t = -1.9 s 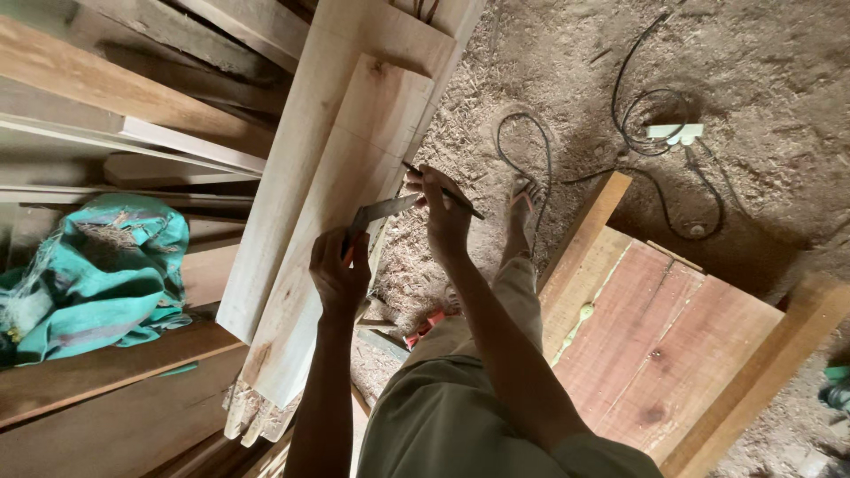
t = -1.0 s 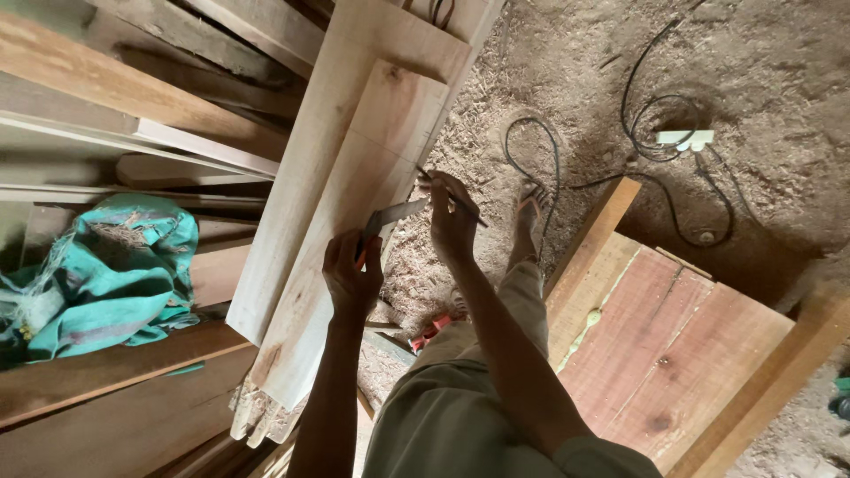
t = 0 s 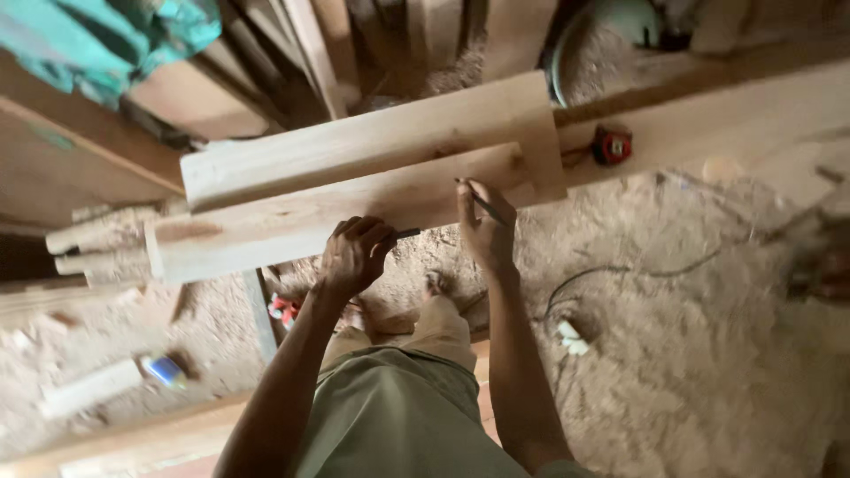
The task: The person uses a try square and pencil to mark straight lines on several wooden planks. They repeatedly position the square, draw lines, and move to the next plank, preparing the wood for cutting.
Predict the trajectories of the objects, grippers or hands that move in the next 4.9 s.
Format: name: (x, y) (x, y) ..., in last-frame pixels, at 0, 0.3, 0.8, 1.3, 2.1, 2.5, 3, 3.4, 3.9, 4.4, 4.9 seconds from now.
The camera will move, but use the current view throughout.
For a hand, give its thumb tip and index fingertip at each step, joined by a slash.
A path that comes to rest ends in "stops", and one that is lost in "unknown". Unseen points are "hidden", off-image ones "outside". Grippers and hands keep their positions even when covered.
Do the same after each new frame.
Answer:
try square with orange handle: (402, 234) (402, 241) (373, 294) (327, 373) (316, 416) (317, 411) (320, 383) (306, 386) (306, 389) (309, 396) (310, 387)
black pencil: (483, 203) (490, 194) (474, 218) (360, 246) (329, 399) (332, 441) (343, 461) (363, 461) (358, 452) (341, 449) (320, 416)
left hand: (394, 236)/(391, 232) (391, 244)/(389, 242) (370, 309)/(363, 308) (344, 389)/(340, 385) (330, 414)/(313, 402) (314, 431)/(318, 403) (323, 465)/(349, 434) (344, 454)/(366, 430) (348, 437)/(357, 425) (332, 435)/(337, 425) (312, 410)/(317, 399)
right hand: (467, 187)/(468, 181) (468, 187)/(467, 185) (444, 219)/(444, 219) (358, 266)/(381, 279) (346, 398)/(356, 395) (341, 418)/(353, 401) (326, 378)/(336, 366) (317, 383)/(324, 374) (320, 385)/(323, 378) (323, 392)/(327, 385) (326, 389)/(331, 381)

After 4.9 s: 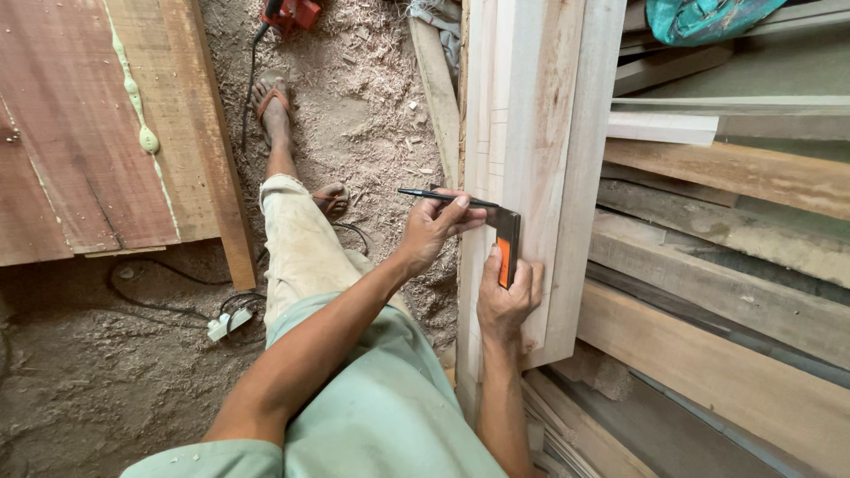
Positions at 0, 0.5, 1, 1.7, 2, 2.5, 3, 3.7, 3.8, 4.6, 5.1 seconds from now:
try square with orange handle: (502, 220) (511, 219) (508, 218) (512, 216) (515, 214) (520, 220) (513, 198) (513, 192) (514, 192) (517, 188) (506, 182)
black pencil: (448, 198) (456, 203) (428, 200) (461, 190) (454, 185) (480, 195) (432, 201) (436, 201) (439, 199) (464, 174) (434, 185)
left hand: (463, 197)/(470, 199) (478, 201)/(479, 203) (453, 198)/(453, 202) (476, 194)/(481, 193) (470, 185)/(475, 189) (498, 198)/(497, 202) (452, 201)/(452, 206) (457, 201)/(457, 206) (460, 198)/(460, 202) (485, 172)/(488, 174) (456, 182)/(459, 187)
right hand: (496, 249)/(505, 264) (508, 251)/(517, 265) (509, 251)/(516, 264) (508, 246)/(516, 260) (508, 245)/(517, 259) (512, 245)/(521, 258) (514, 232)/(520, 245) (514, 224)/(522, 236) (514, 224)/(522, 236) (513, 221)/(522, 235) (507, 216)/(514, 227)

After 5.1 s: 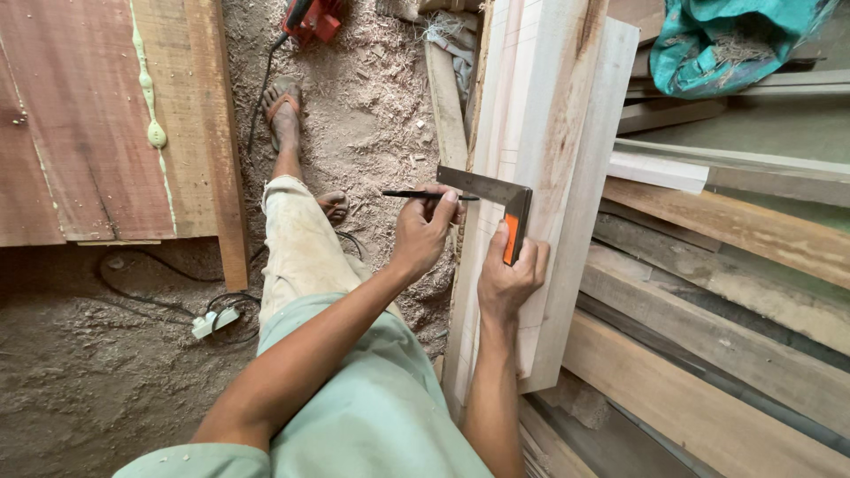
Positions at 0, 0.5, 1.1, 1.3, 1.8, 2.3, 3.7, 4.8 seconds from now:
try square with orange handle: (503, 194) (503, 199) (513, 204) (510, 200) (500, 204) (426, 230) (374, 174) (379, 174)
black pencil: (430, 195) (432, 198) (458, 176) (447, 176) (417, 182) (437, 249) (560, 128) (554, 125)
left hand: (453, 193)/(456, 198) (455, 195)/(457, 198) (474, 171)/(481, 175) (467, 171)/(473, 177) (443, 182)/(449, 193) (445, 246)/(472, 249) (421, 212)/(420, 178) (422, 206)/(424, 179)
right hand: (503, 228)/(511, 240) (504, 231)/(511, 244) (502, 232)/(510, 244) (505, 231)/(512, 245) (501, 238)/(508, 254) (445, 279)/(453, 285) (547, 142)/(564, 153) (542, 142)/(557, 153)

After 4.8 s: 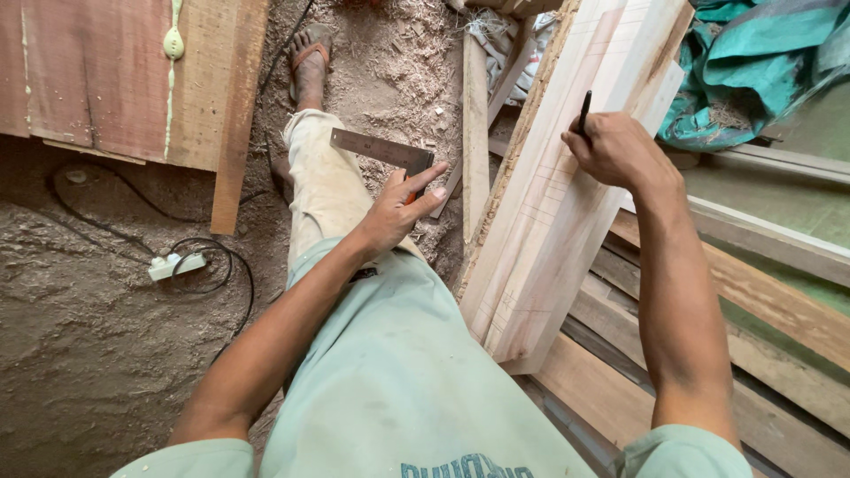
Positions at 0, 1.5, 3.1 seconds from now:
try square with orange handle: (400, 157) (397, 154) (409, 228)
black pencil: (583, 117) (556, 148) (594, 203)
left hand: (441, 193)/(444, 164) (437, 189)/(443, 163) (464, 249)/(466, 225)
right hand: (568, 134)/(582, 146) (541, 165)/(568, 176) (573, 205)/(580, 198)

